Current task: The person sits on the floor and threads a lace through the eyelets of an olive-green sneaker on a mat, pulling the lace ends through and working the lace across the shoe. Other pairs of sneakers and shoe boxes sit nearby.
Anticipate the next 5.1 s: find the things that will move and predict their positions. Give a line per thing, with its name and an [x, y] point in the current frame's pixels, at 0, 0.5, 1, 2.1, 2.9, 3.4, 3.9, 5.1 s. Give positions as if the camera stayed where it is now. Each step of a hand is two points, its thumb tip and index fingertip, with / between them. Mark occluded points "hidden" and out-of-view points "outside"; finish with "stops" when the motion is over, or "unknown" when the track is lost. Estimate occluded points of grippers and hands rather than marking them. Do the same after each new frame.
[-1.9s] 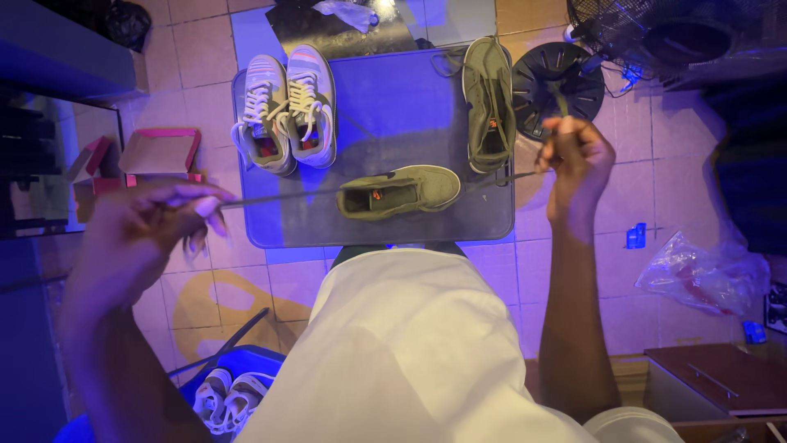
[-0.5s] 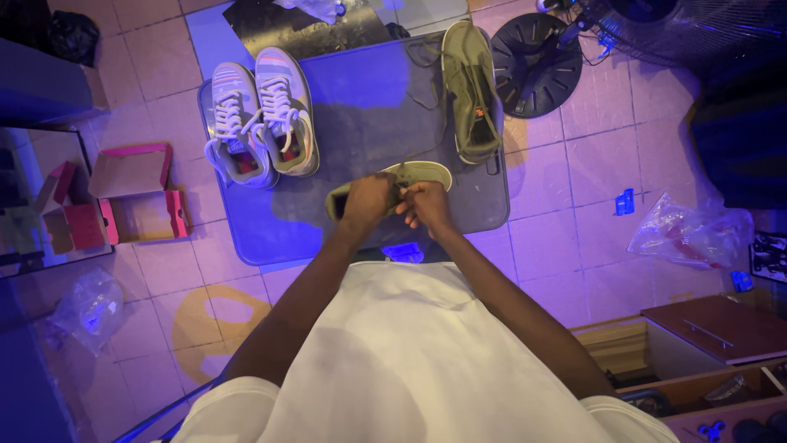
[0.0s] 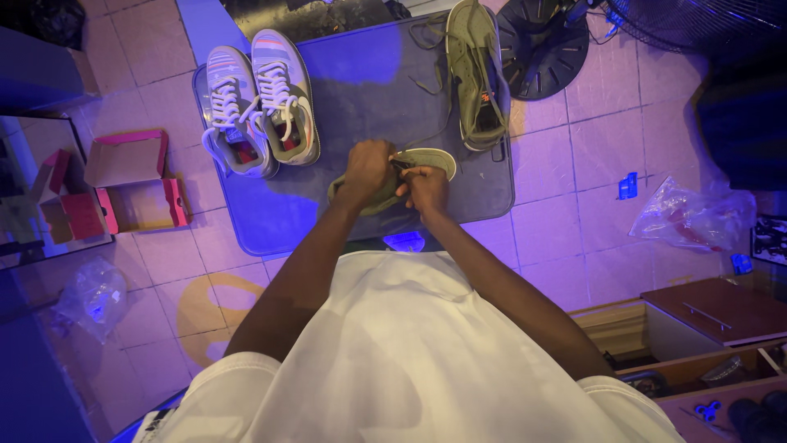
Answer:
olive-green shoelace: [401, 164] [399, 164] [399, 162] [396, 152] [382, 148] [368, 162] [358, 172] [353, 157]
left hand: [394, 156]/[397, 149] [392, 154]/[393, 149] [399, 154]/[400, 150] [390, 118]/[381, 118] [367, 67]/[351, 72] [336, 43]/[317, 56] [357, 83]/[332, 89] [265, 4]/[253, 3]
right hand: [404, 171]/[399, 173] [402, 170]/[397, 172] [400, 166]/[395, 169] [412, 175]/[411, 176] [405, 176]/[406, 161] [400, 172]/[403, 156] [402, 163]/[402, 154] [382, 141]/[392, 138]

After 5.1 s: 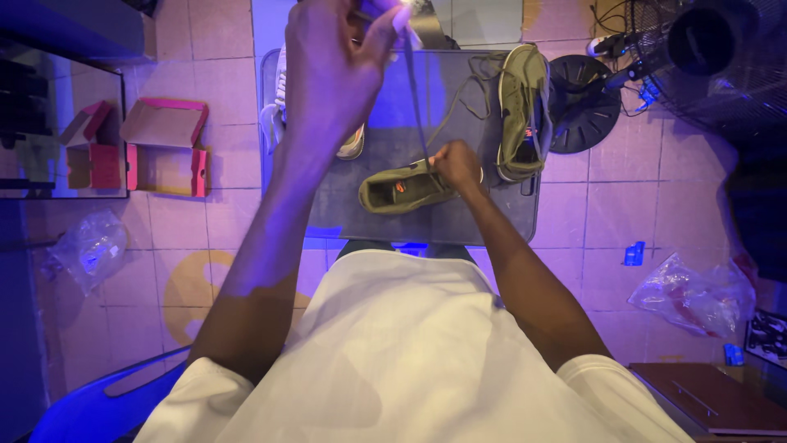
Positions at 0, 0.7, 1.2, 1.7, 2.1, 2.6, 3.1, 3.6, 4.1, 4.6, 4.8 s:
olive-green sneaker: [418, 186] [421, 181] [412, 184] [408, 198] [403, 203] [405, 201] [407, 199] stops
olive-green shoelace: [425, 153] [444, 163] [483, 144] [515, 152] [426, 207] [428, 215] stops
left hand: [399, 9]/[388, 6] [403, 192]/[408, 210] [411, 184]/[439, 202] [412, 213]/[422, 221] [405, 228]/[409, 227] [412, 222]/[419, 222] [415, 220]/[422, 219] [418, 217]/[424, 217] [420, 217]/[424, 218] [423, 222]/[425, 224] [415, 227]/[417, 227]
right hand: [424, 156]/[434, 155] [510, 92]/[500, 99] [670, 52]/[653, 57] [702, 49]/[676, 64] [651, 69]/[630, 79] [423, 216]/[425, 216] [428, 214]/[425, 214] [431, 215]/[428, 214] [430, 210]/[428, 211] stops

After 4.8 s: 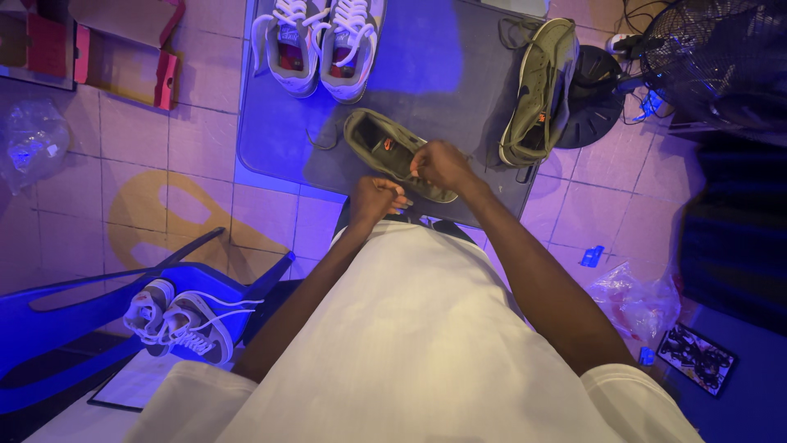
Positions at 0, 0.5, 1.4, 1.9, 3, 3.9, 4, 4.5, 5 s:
olive-green sneaker: [398, 153] [395, 150] [390, 139] [390, 138] [407, 155] stops
olive-green shoelace: [414, 182] [400, 175] [401, 162] [399, 164] [403, 167] [450, 172] [454, 172] [444, 172] [462, 173]
left hand: [399, 188]/[401, 189] [368, 195]/[372, 195] [334, 185]/[343, 178] [313, 213]/[330, 199] [303, 231]/[315, 217] [457, 93]/[468, 99] [471, 87]/[478, 93] [458, 77]/[468, 82] [494, 86]/[499, 90]
right hand: [419, 172]/[415, 169] [414, 167]/[412, 161] [421, 140]/[421, 132] [408, 150]/[405, 141] [397, 123]/[398, 123] [617, 141]/[604, 141] [625, 150]/[612, 149] [628, 160]/[619, 160] [574, 147]/[610, 121]

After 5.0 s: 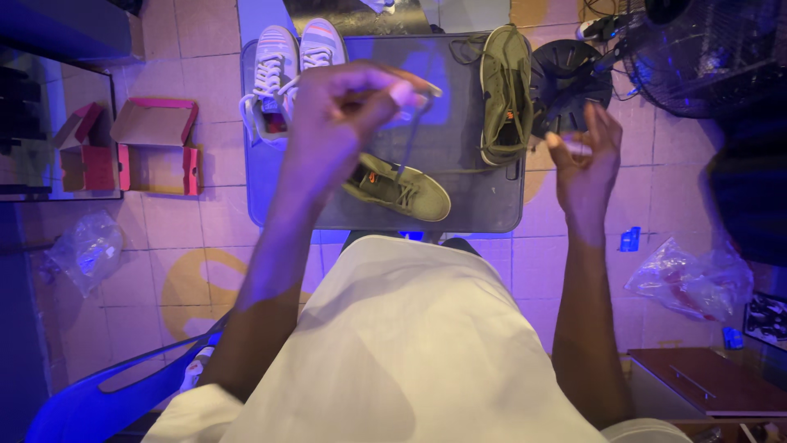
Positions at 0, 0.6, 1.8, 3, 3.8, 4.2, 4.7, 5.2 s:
olive-green sneaker: [393, 187] [393, 187] [411, 193] [413, 193] [415, 196] [408, 197] stops
olive-green shoelace: [406, 187] [428, 190] [418, 186] [418, 183] [408, 171] [389, 167] [384, 167] [387, 182]
left hand: [409, 87]/[420, 90] [471, 124]/[463, 127] [406, 185]/[407, 179] [405, 173]/[411, 171] [373, 144]/[371, 138] [306, 100]/[299, 101] [265, 79]/[261, 81] [345, 83]/[341, 86]
right hand: [550, 134]/[582, 98] [482, 141]/[482, 125] [417, 187]/[421, 188] [418, 183]/[421, 184] [421, 191]/[431, 180] [418, 195]/[426, 183] [421, 197]/[431, 185] [417, 191]/[421, 184]

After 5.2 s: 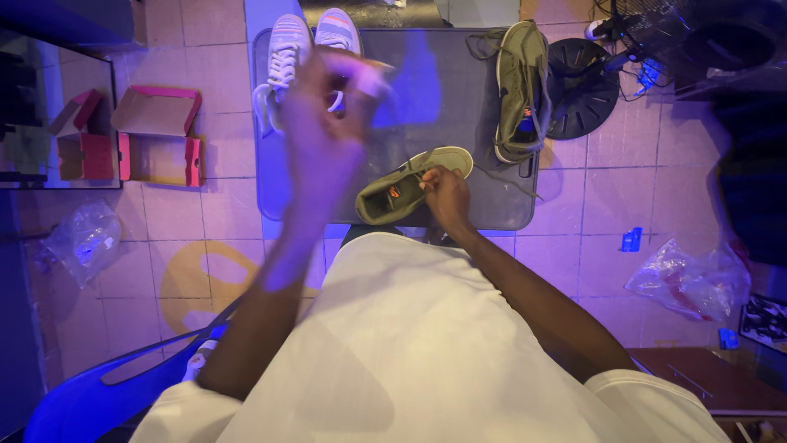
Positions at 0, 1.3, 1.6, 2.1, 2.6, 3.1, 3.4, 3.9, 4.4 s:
olive-green sneaker: [412, 186] [404, 187] [404, 187] [366, 185] [349, 182] stops
olive-green shoelace: [407, 170] [425, 162] [408, 170] [413, 180] [415, 194] [372, 191] [373, 191] [371, 194] [365, 196]
left hand: [374, 76]/[370, 78] [284, 124]/[278, 118] [385, 198]/[396, 230] [344, 190]/[361, 203] [349, 195]/[366, 204] [364, 197]/[377, 200] [363, 194]/[373, 190] [364, 191]/[370, 188] [367, 193]/[373, 195]
right hand: [423, 184]/[427, 177] [437, 159]/[435, 143] [417, 153]/[415, 150] [526, 188]/[516, 178] [535, 245]/[545, 252] [378, 191]/[381, 188] [369, 190]/[370, 188] [366, 194]/[368, 191] [363, 194]/[363, 192]

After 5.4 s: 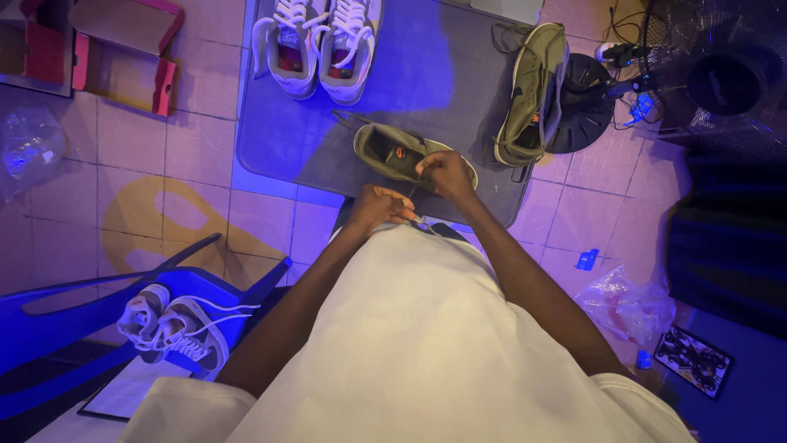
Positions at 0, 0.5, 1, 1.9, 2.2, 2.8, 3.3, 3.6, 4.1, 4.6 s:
olive-green sneaker: [411, 160] [410, 162] [412, 155] [410, 158] [408, 162] [424, 159] [435, 161] stops
olive-green shoelace: [414, 186] [420, 179] [426, 173] [432, 181] [426, 182] [441, 172] [427, 166] [437, 163] [440, 156] [439, 158]
left hand: [404, 202]/[410, 204] [394, 213]/[402, 214] [401, 220]/[408, 219] [420, 247]/[431, 250] [409, 238]/[419, 241] [423, 187]/[428, 195] [408, 177]/[416, 174] [401, 144]/[409, 152] [419, 111]/[433, 104] [421, 99]/[427, 88]
right hand: [421, 170]/[418, 170] [435, 152]/[432, 152] [427, 145]/[426, 142] [432, 145]/[435, 142] [412, 138]/[420, 141] [426, 163]/[426, 155] [410, 138]/[411, 134] [444, 126]/[440, 129] [517, 92]/[499, 95] [525, 109]/[525, 96]

